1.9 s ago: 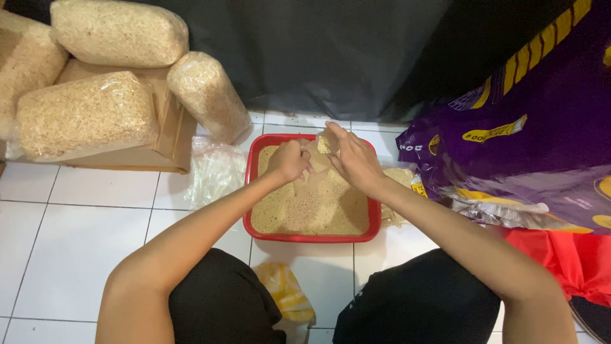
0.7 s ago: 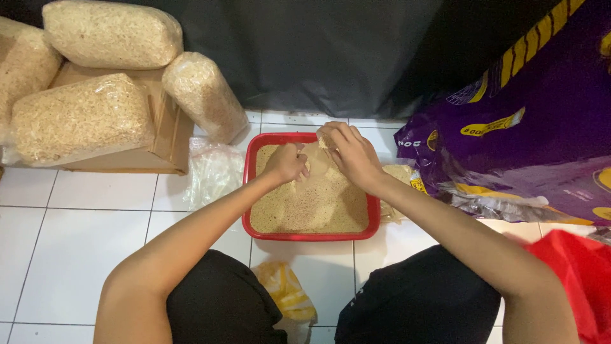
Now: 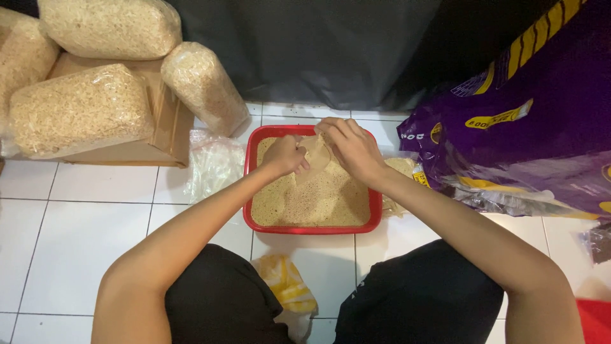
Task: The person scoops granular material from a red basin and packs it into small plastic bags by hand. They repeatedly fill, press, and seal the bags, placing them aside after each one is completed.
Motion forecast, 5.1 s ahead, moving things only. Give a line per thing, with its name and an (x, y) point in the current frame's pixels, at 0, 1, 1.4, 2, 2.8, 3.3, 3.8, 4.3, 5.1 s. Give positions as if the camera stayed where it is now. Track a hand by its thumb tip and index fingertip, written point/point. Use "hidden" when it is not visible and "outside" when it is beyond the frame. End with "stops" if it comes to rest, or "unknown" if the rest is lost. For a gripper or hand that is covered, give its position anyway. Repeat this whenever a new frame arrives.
small clear measuring cup: (326, 133) (327, 128) (327, 128) (328, 129) (327, 128) (326, 127) (327, 126) (333, 133) (336, 179)
right hand: (333, 142)/(319, 128) (335, 141)/(323, 124) (332, 138)/(320, 125) (333, 137)/(320, 125) (336, 137)/(320, 124) (333, 136)/(319, 127) (332, 138)/(316, 131) (338, 149)/(332, 124) (341, 204)/(330, 190)

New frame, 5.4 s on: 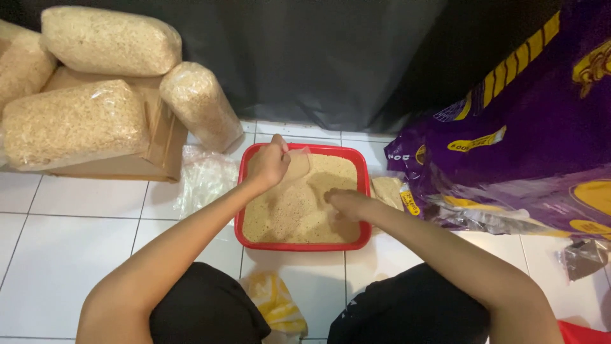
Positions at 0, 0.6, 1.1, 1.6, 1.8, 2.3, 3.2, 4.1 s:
small clear zip bag: (295, 168) (291, 167) (276, 161) (264, 161) (269, 162) (277, 163) (284, 169) (287, 169)
small clear measuring cup: (330, 197) (335, 196) (303, 183) (282, 176) (304, 171) (317, 166) (324, 169) (334, 174)
left hand: (287, 156)/(287, 154) (279, 154)/(278, 154) (262, 149)/(264, 147) (254, 151)/(255, 149) (255, 153)/(257, 150) (267, 155)/(268, 147) (275, 163)/(277, 155) (278, 166)/(284, 150)
right hand: (339, 218)/(326, 204) (347, 208)/(337, 199) (308, 198)/(304, 187) (277, 180)/(275, 179) (304, 180)/(303, 168) (317, 178)/(316, 180) (326, 187)/(316, 173) (330, 186)/(336, 167)

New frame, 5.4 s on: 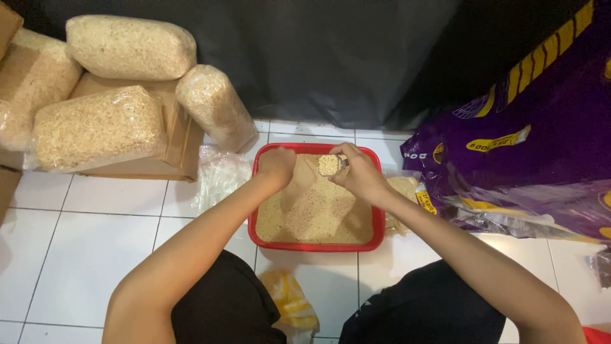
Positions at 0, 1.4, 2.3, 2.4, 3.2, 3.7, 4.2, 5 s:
small clear zip bag: (302, 178) (310, 178) (312, 178) (311, 177) (308, 173) (310, 174) (317, 174) (311, 177)
small clear measuring cup: (331, 164) (327, 162) (333, 156) (333, 155) (335, 152) stops
left hand: (284, 169)/(285, 169) (301, 170)/(297, 172) (300, 166)/(298, 173) (299, 166)/(298, 173) (295, 167)/(292, 170) (298, 170)/(295, 182) (303, 173)/(302, 179) (298, 167)/(299, 171)
right hand: (333, 184)/(331, 157) (328, 180)/(337, 166) (333, 173)/(337, 137) (334, 171)/(337, 135) (333, 167)/(337, 137) (331, 168)/(338, 139) (336, 166)/(345, 130) (335, 167)/(341, 131)

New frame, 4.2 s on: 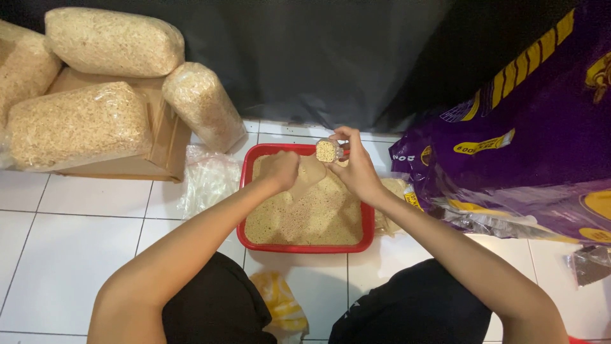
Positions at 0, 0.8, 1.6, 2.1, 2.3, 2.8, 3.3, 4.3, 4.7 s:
left hand: (294, 174)/(293, 179) (288, 168)/(290, 171) (293, 166)/(293, 172) (298, 161)/(295, 170) (299, 161)/(295, 169) (299, 162)/(297, 169) (299, 162)/(298, 171) (302, 160)/(302, 167) (303, 159)/(303, 165)
right hand: (327, 166)/(337, 131) (327, 167)/(333, 131) (329, 166)/(333, 130) (325, 168)/(318, 141) (325, 168)/(319, 140) (325, 168)/(318, 141) (328, 164)/(322, 137) (330, 167)/(337, 130) (331, 168)/(327, 139)

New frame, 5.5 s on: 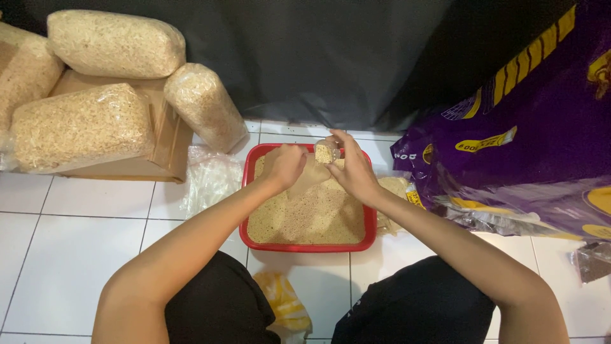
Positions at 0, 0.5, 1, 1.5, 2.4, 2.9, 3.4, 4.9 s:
right hand: (331, 167)/(332, 131) (329, 168)/(320, 142) (329, 168)/(318, 144) (329, 168)/(324, 134) (329, 165)/(319, 140) (329, 163)/(321, 137) (327, 163)/(328, 129) (335, 164)/(333, 139)

